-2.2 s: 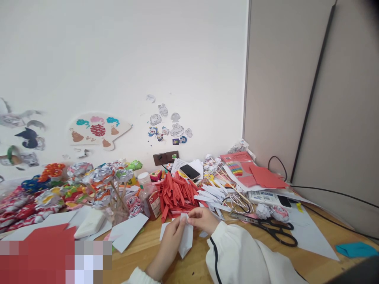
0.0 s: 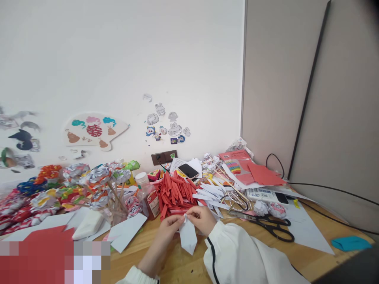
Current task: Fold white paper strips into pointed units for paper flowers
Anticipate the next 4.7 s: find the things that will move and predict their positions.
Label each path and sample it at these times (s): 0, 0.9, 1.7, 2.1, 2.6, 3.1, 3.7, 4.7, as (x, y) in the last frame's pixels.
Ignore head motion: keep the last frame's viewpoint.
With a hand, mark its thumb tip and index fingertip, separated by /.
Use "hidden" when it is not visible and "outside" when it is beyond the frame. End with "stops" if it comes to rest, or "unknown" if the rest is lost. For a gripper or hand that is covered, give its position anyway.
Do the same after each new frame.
folded white paper unit: (188, 235) (188, 229) (189, 217) (186, 216) (185, 217) (188, 224) stops
left hand: (186, 217)/(187, 223) (184, 215)/(180, 220) (184, 217)/(186, 215) (180, 212)/(180, 210) (178, 211)/(177, 213) (186, 218)/(184, 220) (186, 219)/(183, 224) (186, 217)/(183, 223)
right hand: (187, 215)/(183, 216) (188, 216)/(183, 206) (193, 214)/(192, 210) (193, 212)/(191, 207) (192, 210)/(190, 210) (190, 218)/(188, 217) (187, 220)/(189, 221) (190, 218)/(189, 216)

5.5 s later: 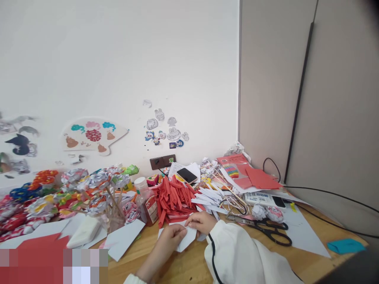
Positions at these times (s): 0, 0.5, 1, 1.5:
folded white paper unit: (186, 237) (187, 233) (186, 238) (187, 225)
left hand: (190, 229)/(187, 240) (187, 227)/(187, 236) (180, 225)/(183, 232) (182, 213)/(174, 200)
right hand: (189, 226)/(184, 227) (191, 223)/(187, 225) (219, 182)/(215, 177) (205, 183)/(201, 183)

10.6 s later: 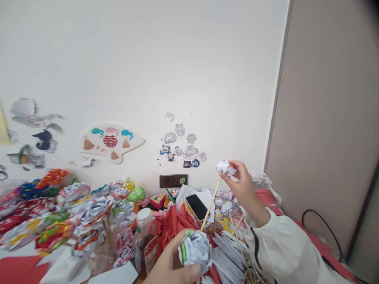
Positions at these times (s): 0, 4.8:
green and white paper flower: (195, 250) outside
vase of paper flowers: (94, 229) (146, 262)
left hand: (196, 267)/(198, 235) outside
right hand: (222, 174)/(227, 164) outside

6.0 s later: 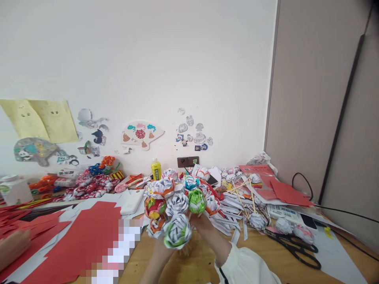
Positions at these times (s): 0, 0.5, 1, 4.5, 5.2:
green and white paper flower: (177, 231) (192, 229) (194, 232) (213, 221) (213, 221)
vase of paper flowers: (176, 211) (179, 212) (180, 215) (193, 213) (193, 213)
pink and white paper flower: hidden hidden hidden (157, 197) (159, 222)
right hand: (185, 213)/(179, 209) (196, 219)/(190, 214) (220, 210)/(216, 213) (240, 220)/(239, 212) unknown

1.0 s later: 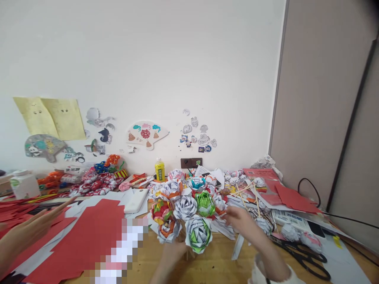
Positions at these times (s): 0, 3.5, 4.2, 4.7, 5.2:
green and white paper flower: (198, 234) (218, 223) stops
vase of paper flowers: (184, 215) (197, 214) stops
pink and white paper flower: hidden (160, 196) (162, 222) (164, 244) hidden
left hand: (192, 235)/(188, 221) (177, 241)/(177, 220) unknown
right hand: (224, 213)/(220, 216) (244, 223)/(244, 216) unknown

